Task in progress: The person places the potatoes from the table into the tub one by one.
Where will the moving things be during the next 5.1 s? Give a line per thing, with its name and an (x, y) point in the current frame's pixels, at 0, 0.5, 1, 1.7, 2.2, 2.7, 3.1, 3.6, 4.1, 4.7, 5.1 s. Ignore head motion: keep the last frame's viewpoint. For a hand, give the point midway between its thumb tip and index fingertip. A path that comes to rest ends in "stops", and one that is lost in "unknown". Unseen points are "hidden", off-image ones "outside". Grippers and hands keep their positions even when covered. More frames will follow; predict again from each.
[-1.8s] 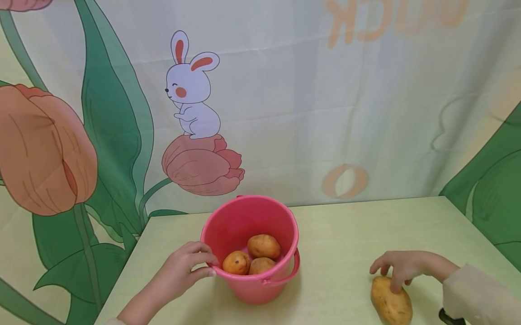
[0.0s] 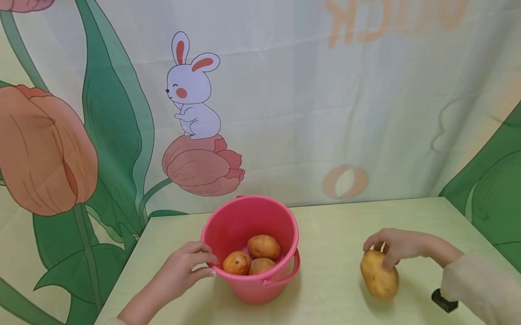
large yellow potato: (379, 274) (376, 266) (367, 254) (355, 237) (342, 224) (331, 216) (317, 212) (301, 213) (289, 216) (277, 220) (272, 227)
right hand: (364, 253) (362, 245) (356, 236) (345, 220) (333, 208) (324, 201) (312, 196) (296, 198) (285, 201) (272, 206) (267, 213)

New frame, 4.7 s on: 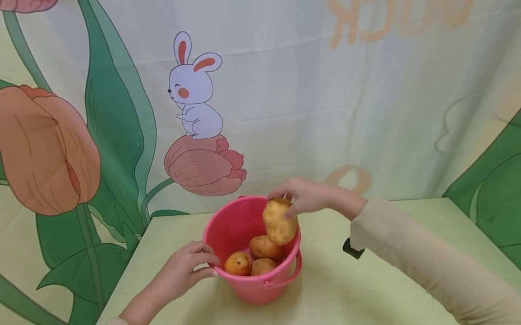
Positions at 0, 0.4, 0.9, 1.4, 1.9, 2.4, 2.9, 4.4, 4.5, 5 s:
large yellow potato: (279, 221) (274, 228) (270, 236) (271, 242) (273, 246) (268, 250) (267, 250) (268, 250) (268, 250) (275, 250)
right hand: (274, 206) (269, 214) (264, 222) (264, 230) (265, 235) (260, 242) (261, 242) (258, 239) stops

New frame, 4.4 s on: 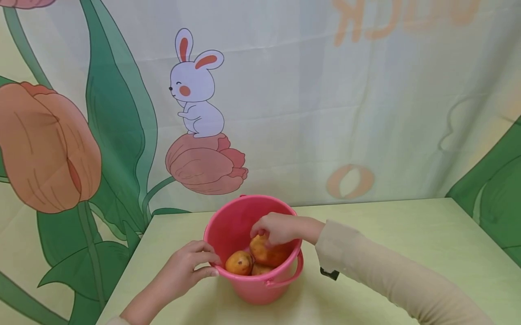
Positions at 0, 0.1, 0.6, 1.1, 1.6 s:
right hand: (259, 239) (259, 239) (261, 236) (266, 232) (270, 222)

